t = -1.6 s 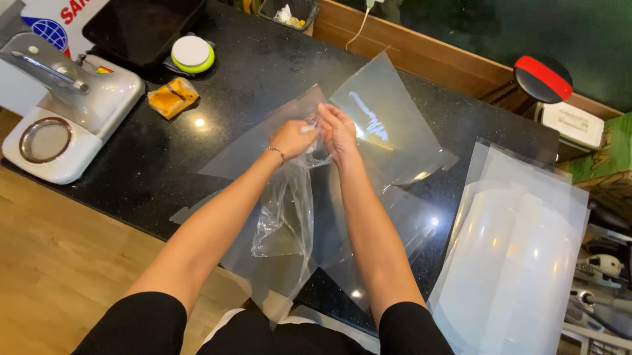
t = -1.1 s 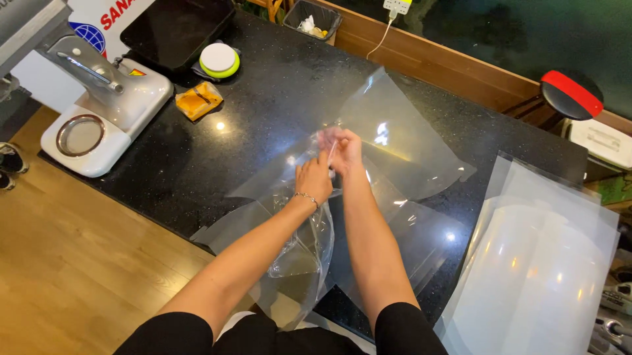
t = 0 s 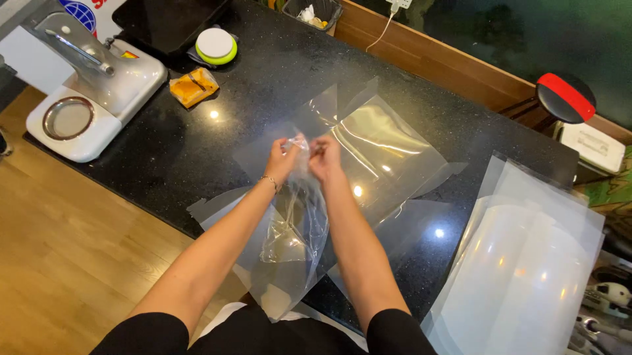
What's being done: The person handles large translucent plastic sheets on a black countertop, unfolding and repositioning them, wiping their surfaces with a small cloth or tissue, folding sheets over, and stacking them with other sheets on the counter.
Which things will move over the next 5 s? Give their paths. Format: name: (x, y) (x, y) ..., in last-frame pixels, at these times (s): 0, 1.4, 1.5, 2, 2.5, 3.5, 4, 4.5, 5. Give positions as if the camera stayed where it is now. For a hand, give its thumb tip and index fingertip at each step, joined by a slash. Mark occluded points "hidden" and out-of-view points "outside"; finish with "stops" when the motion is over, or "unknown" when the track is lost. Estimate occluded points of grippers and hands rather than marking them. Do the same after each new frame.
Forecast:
clear creased plastic sheet with flaps: (355, 187) (340, 186) (343, 191) (336, 200) (324, 203) (294, 205) (302, 206) (313, 205) (311, 212)
thin crinkled protective film: (294, 212) (232, 231) (239, 228) (274, 231) (254, 200) (262, 209) (217, 175) (231, 219) (236, 227)
left hand: (300, 145)/(285, 140) (187, 186)/(189, 192) (197, 179)/(208, 184) (272, 232)/(270, 211) (252, 206)/(245, 194) (257, 208)/(254, 196) (222, 181)/(216, 171) (225, 209)/(234, 206) (238, 227)/(229, 216)
right hand: (320, 135)/(316, 138) (258, 179)/(283, 172) (268, 190)/(281, 188) (270, 239)/(267, 235) (271, 231)/(272, 249) (256, 257)/(269, 264) (263, 202)/(251, 216) (242, 191)/(237, 187) (230, 198)/(228, 193)

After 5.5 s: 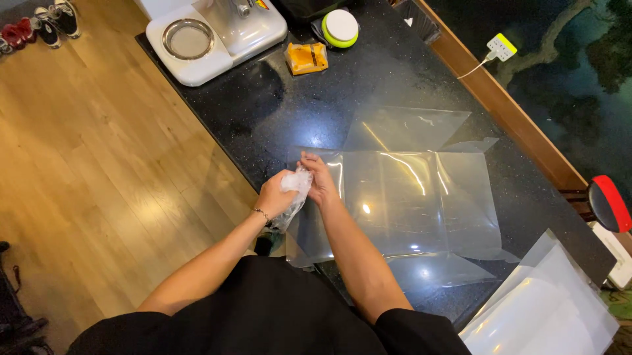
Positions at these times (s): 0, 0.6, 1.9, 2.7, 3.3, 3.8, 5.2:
clear creased plastic sheet with flaps: (400, 202) (401, 202) (443, 191) (454, 202) (462, 224) (439, 213) (434, 209)
thin crinkled protective film: (295, 187) (300, 187) (358, 178) (465, 251) (560, 315) (525, 297) (453, 261)
left hand: (295, 189)/(294, 176) (299, 189)/(300, 177) (350, 212)/(364, 178) (420, 228)/(432, 201) (413, 279)/(416, 277) (395, 170)/(392, 166) (423, 244)/(413, 241)
right hand: (304, 159)/(307, 153) (315, 168)/(320, 163) (365, 175)/(352, 174) (437, 211)/(402, 218) (545, 307)/(552, 287) (498, 284)/(494, 286) (438, 245)/(432, 247)

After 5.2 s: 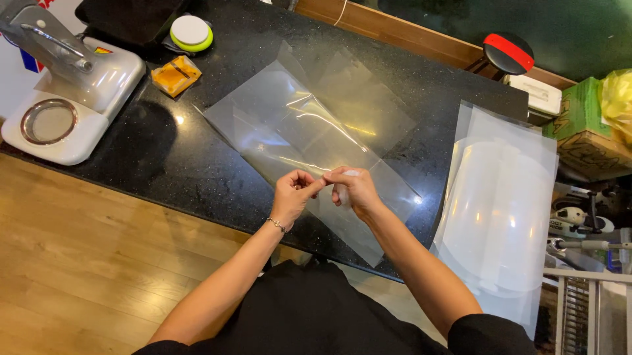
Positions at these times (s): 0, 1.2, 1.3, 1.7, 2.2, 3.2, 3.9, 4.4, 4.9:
clear creased plastic sheet with flaps: (311, 148) (314, 146) (313, 146) (322, 149) (335, 145) (377, 144) (369, 134) (363, 142) (355, 126)
thin crinkled protective film: (348, 179) (346, 170) (346, 169) (346, 166) (380, 138) (463, 105) (449, 87) (455, 86) (522, 146)
thin crinkled protective film: hidden hidden hidden hidden hidden (356, 78) (332, 93) (336, 107) (322, 81)
left hand: (322, 181)/(314, 184) (310, 175)/(310, 173) (313, 172)/(311, 173) (309, 171)/(306, 174) (301, 193)/(295, 191) (366, 120)/(365, 110) (376, 163)/(377, 161) (397, 205)/(378, 193) (415, 142)/(428, 129)
right hand: (328, 174)/(328, 179) (324, 167)/(322, 172) (322, 166)/(322, 170) (322, 160)/(320, 166) (368, 115)/(367, 121) (473, 59)/(464, 63) (460, 44)/(454, 49) (467, 44)/(460, 49) (550, 91)/(499, 113)

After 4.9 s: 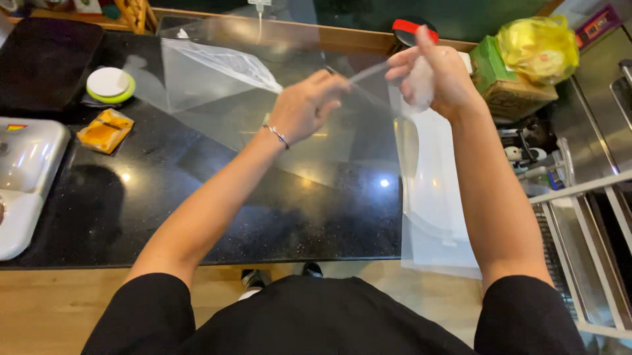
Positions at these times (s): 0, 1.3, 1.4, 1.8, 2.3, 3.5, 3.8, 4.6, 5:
clear creased plastic sheet with flaps: (286, 108) (298, 107) (298, 97) (318, 95) (317, 90) (291, 99) (278, 119) (309, 115) (300, 129)
thin crinkled protective film: (420, 84) (433, 52) (441, 43) (459, 18) (478, 5) (447, 120) (425, 108) (406, 40) (418, 40)
thin crinkled protective film: (242, 74) (284, 71) (285, 63) (258, 81) (218, 70) (225, 12) (242, 25) (223, 13) (275, 28)
left hand: (339, 106)/(344, 91) (349, 116)/(333, 126) (346, 139)/(325, 131) (267, 169)/(261, 133) (215, 167)/(213, 127) (211, 2)/(219, 26) (260, 22)/(248, 26) (198, 19)/(207, 29) (280, 53)/(267, 33)
right hand: (421, 33)/(396, 64) (425, 36)/(422, 54) (434, 27)/(433, 42) (453, 3)/(449, 18) outside/(467, 4) (434, 100)/(439, 111) (404, 94)/(411, 99) (370, 53)/(379, 50) (391, 59)/(404, 47)

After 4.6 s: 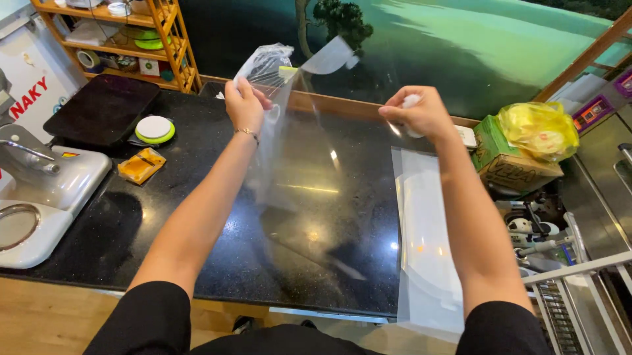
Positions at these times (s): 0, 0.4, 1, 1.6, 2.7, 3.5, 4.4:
clear creased plastic sheet with flaps: (326, 158) (317, 169) (334, 186) (324, 159) (283, 168) (289, 166) (317, 113)
thin crinkled protective film: (412, 104) (422, 105) (369, 113) (354, 87) (316, 84) (324, 85) (449, 38)
thin crinkled protective film: (265, 74) (305, 87) (319, 93) (298, 76) (238, 49) (228, 118) (196, 169)
left hand: (244, 77)/(250, 85) (307, 107)/(298, 90) (308, 111)/(305, 100) (302, 92)/(305, 90) (219, 70)/(223, 45) (246, 50)/(238, 72) (165, 175)/(120, 160)
right hand: (382, 111)/(390, 110) (400, 118)/(410, 110) (338, 106)/(353, 123) (347, 97)/(342, 62) (284, 87)/(313, 93) (295, 75)/(317, 90) (435, 18)/(439, 44)

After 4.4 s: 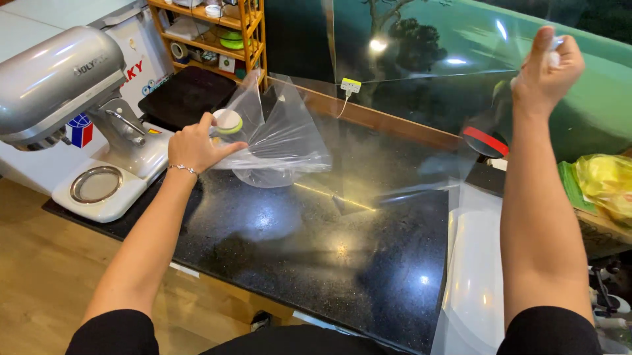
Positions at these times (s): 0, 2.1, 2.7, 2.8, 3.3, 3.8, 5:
clear creased plastic sheet with flaps: (395, 113) (534, 116) (453, 224) (461, 222) (465, 193) stops
thin crinkled protective film: (553, 54) hidden hidden (498, 294) (374, 151) (352, 169) (297, 74)
thin crinkled protective film: (272, 148) (252, 223) (281, 168) (301, 161) (375, 145) (352, 169) (297, 74)
left hand: (246, 148)/(213, 128) (239, 202)/(239, 193) (255, 144)/(260, 143) (272, 138)/(277, 135) (370, 174)/(376, 157) (367, 170)/(371, 148) (231, 219)/(230, 219)
right hand: (543, 32)/(539, 59) (561, 126)/(612, 135) (470, 319)/(474, 303) (472, 305)/(472, 290) (395, 151)/(381, 154) (370, 164)/(354, 158) (327, 80)/(311, 102)

